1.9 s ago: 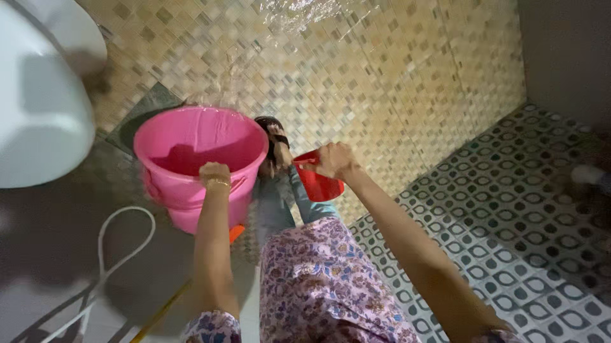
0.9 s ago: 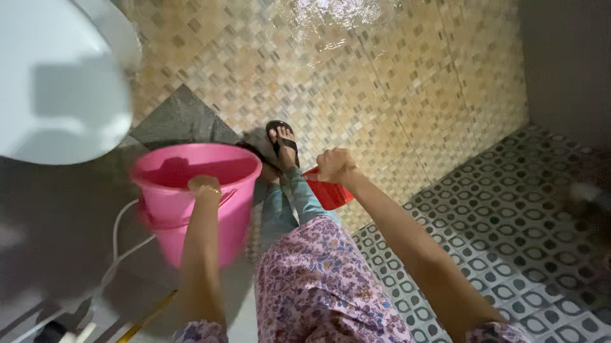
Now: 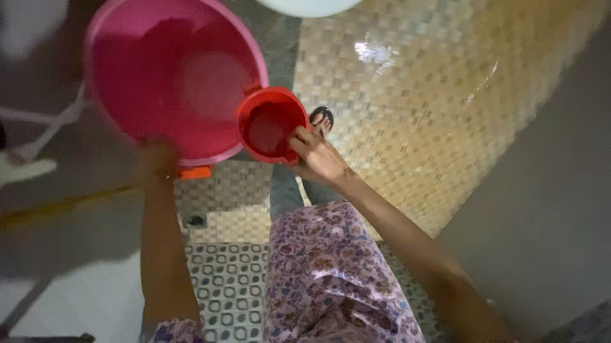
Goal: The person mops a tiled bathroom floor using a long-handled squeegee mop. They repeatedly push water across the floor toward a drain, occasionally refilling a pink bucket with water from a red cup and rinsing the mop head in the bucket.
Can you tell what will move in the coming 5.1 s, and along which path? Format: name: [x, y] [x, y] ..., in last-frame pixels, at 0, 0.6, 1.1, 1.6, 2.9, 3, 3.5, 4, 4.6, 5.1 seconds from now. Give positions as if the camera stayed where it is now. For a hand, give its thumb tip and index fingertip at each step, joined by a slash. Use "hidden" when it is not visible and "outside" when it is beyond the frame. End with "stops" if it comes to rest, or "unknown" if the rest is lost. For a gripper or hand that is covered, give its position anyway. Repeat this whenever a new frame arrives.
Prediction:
pink plastic bucket: [177, 76] [186, 96] [173, 109] stops
red plastic mug: [272, 125] [213, 93] [189, 92] stops
yellow-handled mop with orange head: [91, 198] [91, 198] [91, 198] [96, 153] [110, 177] [95, 182] [113, 186] [123, 169] [95, 138] [280, 216]
black tap knob: hidden hidden hidden hidden [29, 150] [17, 155] hidden hidden outside outside
left hand: [178, 167]/[173, 151] [230, 136]/[211, 144] [185, 175]/[181, 168] [80, 191]/[54, 193] [106, 228]/[97, 232] [92, 230]/[82, 233] [118, 244]/[96, 249] [124, 243]/[109, 244] [131, 208]/[135, 219] [270, 266]/[260, 259]
right hand: [287, 164]/[291, 149] [239, 141]/[220, 119] [23, 184]/outside [49, 164]/[36, 157] [54, 148]/[3, 94] [38, 180]/outside [80, 142]/[67, 153] [66, 147]/[47, 162] [125, 200]/[77, 194] unknown

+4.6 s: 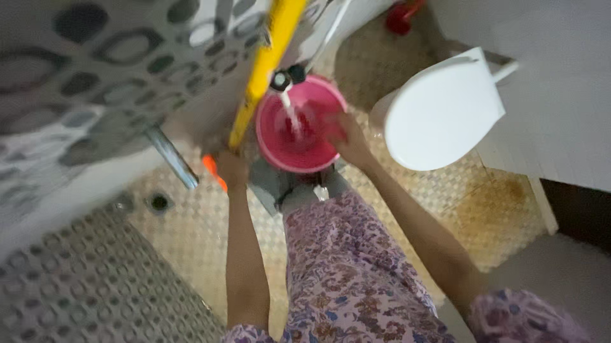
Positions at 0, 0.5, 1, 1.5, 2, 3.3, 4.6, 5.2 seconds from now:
yellow-handled mop with orange head: [250, 100] [311, 238] outside outside outside outside outside outside
left hand: [244, 142]/[227, 149] [299, 238]/[293, 230] [358, 319]/[358, 316] outside [454, 318]/[470, 316] outside [501, 335]/[494, 341] outside
right hand: [328, 135]/[326, 118] outside/[500, 337] outside outside outside outside outside outside

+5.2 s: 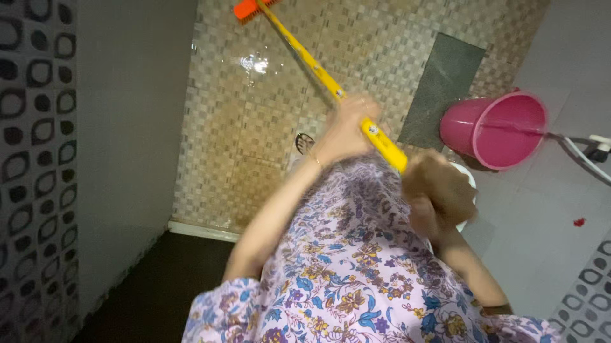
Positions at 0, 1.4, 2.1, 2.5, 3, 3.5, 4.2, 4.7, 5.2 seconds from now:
yellow-handled mop with orange head: [336, 93] outside outside outside outside outside outside outside outside
left hand: [375, 127]/[363, 119] outside outside [414, 28]/[431, 16] outside outside outside outside outside
right hand: [391, 188]/[393, 187] outside outside [569, 101]/[553, 92] outside outside outside outside outside

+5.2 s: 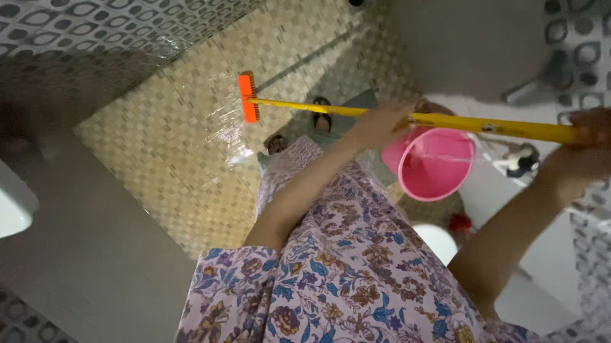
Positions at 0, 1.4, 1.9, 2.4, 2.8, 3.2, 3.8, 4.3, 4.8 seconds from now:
yellow-handled mop with orange head: [401, 117] [341, 86] [181, 217] [229, 161] [247, 159] [253, 263] [270, 287] [247, 334] outside
left hand: [413, 128]/[421, 99] [372, 82]/[362, 68] [202, 196]/[191, 197] [237, 120]/[234, 125] [250, 117]/[247, 122] [256, 219]/[248, 244] [271, 232]/[248, 258] [235, 290]/[237, 300] [259, 302]/[264, 324]
right hand: outside outside [233, 222]/[223, 205] [278, 69]/[243, 61] [204, 108]/[220, 94] [269, 232]/[254, 228] [272, 267]/[254, 265] outside [237, 308]/[241, 312]

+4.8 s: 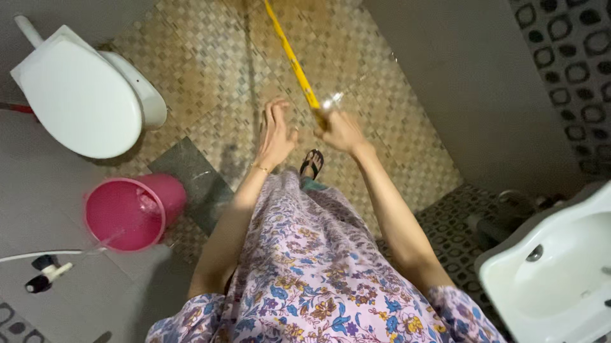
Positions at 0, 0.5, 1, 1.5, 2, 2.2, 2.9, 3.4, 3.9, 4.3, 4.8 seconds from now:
yellow-handled mop with orange head: [294, 61] [370, 115] outside outside [362, 63] [321, 9] [381, 195] [398, 169] outside [364, 56] [412, 175]
left hand: [294, 130]/[286, 103] [398, 133]/[389, 127] [279, 26]/[280, 10] [317, 12]/[324, 5] [356, 97]/[364, 89] [313, 49]/[319, 42] [370, 207]/[381, 203] [380, 170]/[394, 166] outside [334, 82]/[336, 82] [373, 171]/[395, 185]
right hand: [320, 130]/[316, 111] [485, 171]/[470, 165] [300, 30]/[299, 38] [402, 3]/[392, 22] [520, 170]/[500, 149] [411, 79]/[404, 70] outside outside outside [413, 167]/[403, 156] [388, 174]/[383, 172]

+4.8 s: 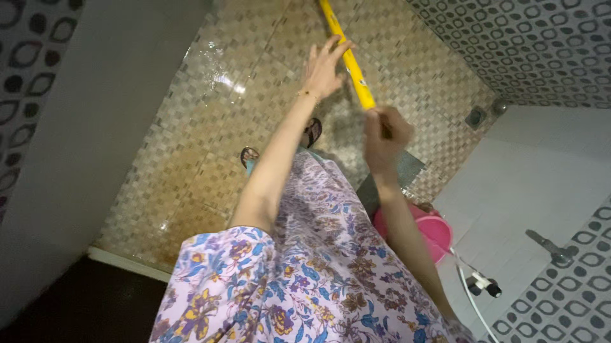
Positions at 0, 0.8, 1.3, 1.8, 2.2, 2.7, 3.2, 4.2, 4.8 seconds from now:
yellow-handled mop with orange head: [346, 50] [426, 127] [366, 72] [402, 248] [380, 133] [441, 210] [450, 222] [539, 178] outside
left hand: [341, 78]/[351, 47] [419, 141]/[422, 136] [360, 103]/[361, 93] [391, 266]/[399, 256] [366, 160]/[374, 151] [430, 222]/[429, 215] [431, 231]/[435, 223] [505, 198]/[522, 194] [602, 122]/outside
right hand: [373, 112]/[370, 115] [569, 202]/[544, 203] [403, 150]/[397, 150] outside [393, 222]/[383, 218] [511, 317]/[499, 301] [529, 323]/[523, 324] outside outside

